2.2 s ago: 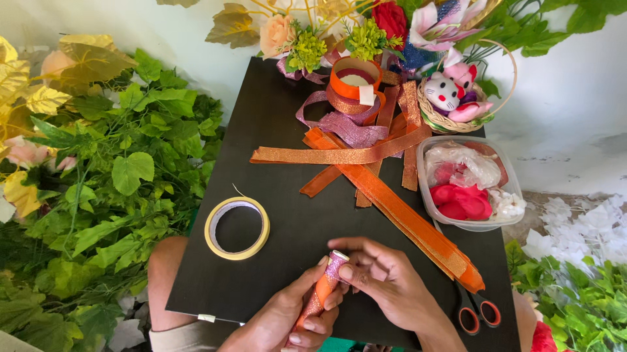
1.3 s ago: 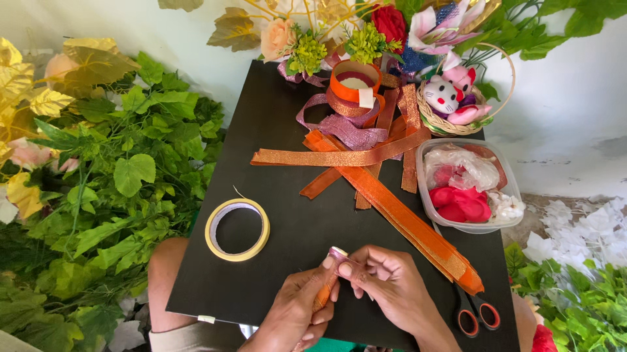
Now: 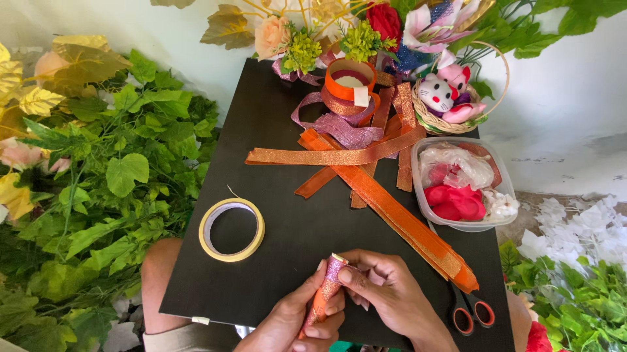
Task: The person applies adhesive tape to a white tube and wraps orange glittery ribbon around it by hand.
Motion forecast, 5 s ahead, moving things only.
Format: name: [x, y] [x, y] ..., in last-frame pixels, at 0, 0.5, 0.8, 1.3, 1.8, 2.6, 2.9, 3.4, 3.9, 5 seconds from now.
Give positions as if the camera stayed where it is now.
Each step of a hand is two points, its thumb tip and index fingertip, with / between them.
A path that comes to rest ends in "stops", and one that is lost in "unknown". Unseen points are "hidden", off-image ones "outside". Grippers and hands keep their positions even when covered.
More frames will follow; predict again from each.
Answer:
left hand: [324, 259]/[330, 312] [331, 262]/[339, 296] [321, 255]/[331, 291] [315, 256]/[330, 295] [318, 258]/[330, 296] [332, 262]/[343, 298] [330, 260]/[338, 296] [329, 257]/[336, 295] [329, 254]/[333, 296] [329, 264]/[334, 312]
right hand: [340, 273]/[329, 265] [336, 270]/[335, 278] [338, 269]/[344, 283] [338, 268]/[344, 285] [340, 268]/[349, 284] [338, 275]/[337, 279] [336, 274]/[343, 283] [343, 272]/[350, 285] [341, 271]/[344, 285] [340, 283]/[324, 277]

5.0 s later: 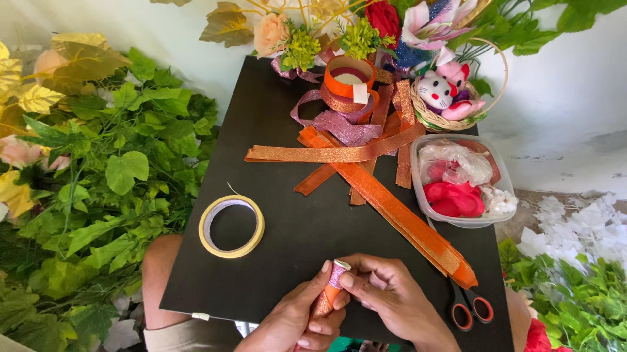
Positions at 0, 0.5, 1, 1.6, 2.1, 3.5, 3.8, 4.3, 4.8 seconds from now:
tube wrapped in orange and pink glitter ribbon: [324, 302] [326, 314] [312, 325] outside outside [312, 278] stops
small piece of adhesive tape: [200, 316] [200, 316] [200, 316] [200, 316] [188, 317] [317, 240] [312, 238] [312, 239] hidden
left hand: [329, 260]/[334, 308] [334, 283]/[338, 317] [317, 302]/[327, 326] [195, 342]/outside [190, 339]/[213, 351] [315, 243]/[325, 259] stops
right hand: [340, 279]/[324, 273] [335, 282]/[329, 288] [317, 297]/[311, 302] [242, 319]/[240, 323] [229, 310]/[230, 323] [331, 243]/[331, 249] [327, 238]/[327, 247] stops

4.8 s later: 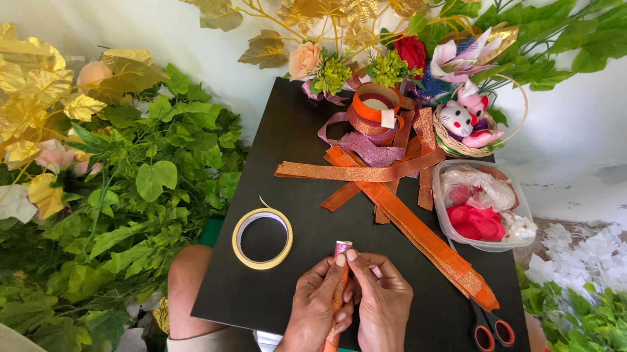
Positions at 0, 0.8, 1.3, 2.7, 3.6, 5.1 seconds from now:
tube wrapped in orange and pink glitter ribbon: [339, 291] [339, 293] [334, 296] [323, 305] [330, 298] [333, 317]
left hand: [344, 258]/[351, 275] [341, 255]/[355, 276] [338, 253]/[340, 297] [333, 254]/[345, 282] [342, 261]/[355, 291] [355, 294]/[354, 323]
right hand: [349, 251]/[349, 262] [345, 254]/[349, 263] [343, 256]/[341, 255] [353, 265]/[341, 264] [499, 263]/[497, 251] [489, 221]/[490, 216]

